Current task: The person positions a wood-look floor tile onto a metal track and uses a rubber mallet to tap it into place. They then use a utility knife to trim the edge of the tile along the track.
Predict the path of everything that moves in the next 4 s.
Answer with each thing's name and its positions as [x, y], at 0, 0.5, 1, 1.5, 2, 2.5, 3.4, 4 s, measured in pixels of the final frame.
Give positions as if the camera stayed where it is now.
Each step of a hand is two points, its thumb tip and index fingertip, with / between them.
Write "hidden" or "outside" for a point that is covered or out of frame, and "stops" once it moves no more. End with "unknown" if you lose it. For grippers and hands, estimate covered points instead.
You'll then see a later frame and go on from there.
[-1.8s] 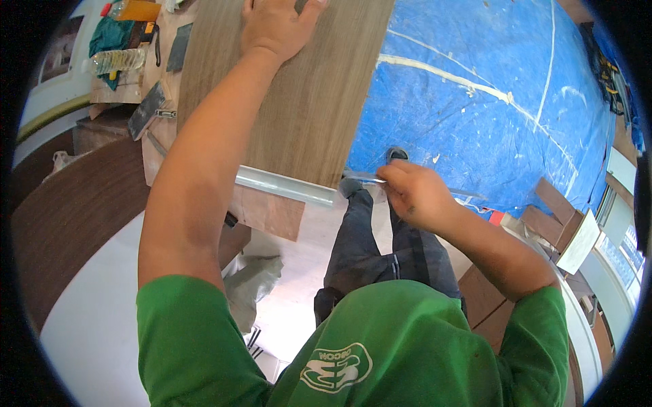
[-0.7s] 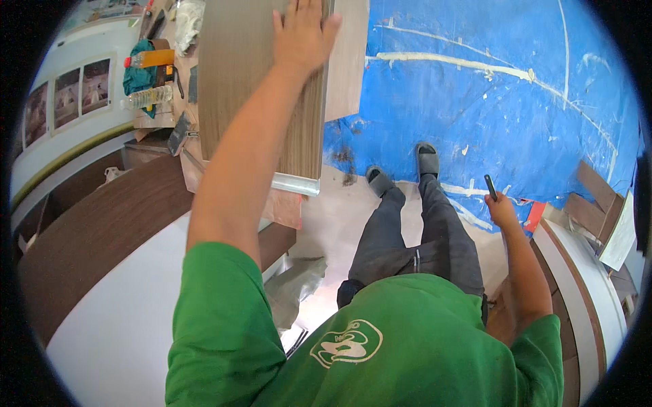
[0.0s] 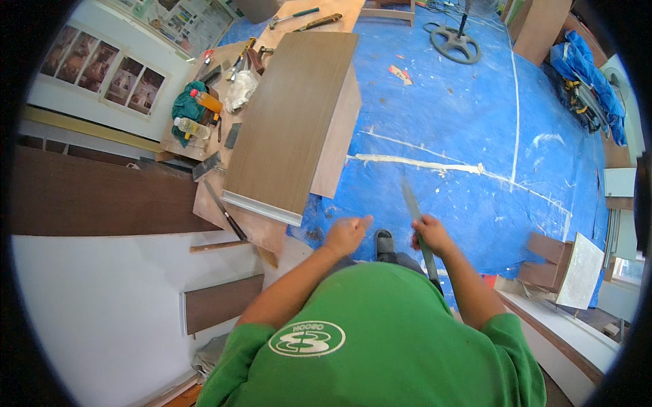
flat silver metal file: [423, 239] [432, 225] [424, 217] [405, 224] [325, 220] [238, 161] [232, 131] [232, 131]
long file with black handle: [224, 211] [224, 211] [224, 211] [224, 211] [226, 208] [210, 230] [192, 224] [196, 183]
left hand: [365, 225]/[360, 226] [375, 191]/[381, 166] [359, 169]/[365, 182] [289, 212]/[287, 219] [245, 215]/[240, 218] [233, 258]/[229, 253] [215, 260]/[210, 253] [214, 225]/[211, 210]
right hand: [413, 222]/[415, 230] [417, 209]/[417, 211] [419, 213]/[418, 217] [408, 240]/[415, 238] [337, 236]/[345, 225] [253, 166]/[251, 156] [239, 153]/[246, 151] [215, 186]/[217, 192]

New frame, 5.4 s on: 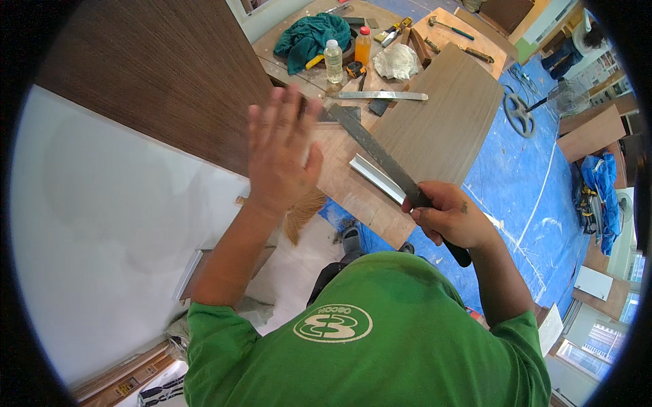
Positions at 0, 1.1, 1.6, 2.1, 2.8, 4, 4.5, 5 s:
long file with black handle: [401, 180] [478, 240] [468, 216] [470, 197] [468, 198] [470, 197] stops
left hand: [320, 145]/[325, 106] [424, 171]/[421, 165] [453, 123]/[452, 106] stops
right hand: [415, 216]/[408, 213] [466, 224]/[457, 225] [450, 216]/[449, 219] [453, 201]/[453, 208] [451, 203]/[452, 211] [454, 200]/[454, 208] [461, 183]/[459, 192] [459, 190]/[458, 198]

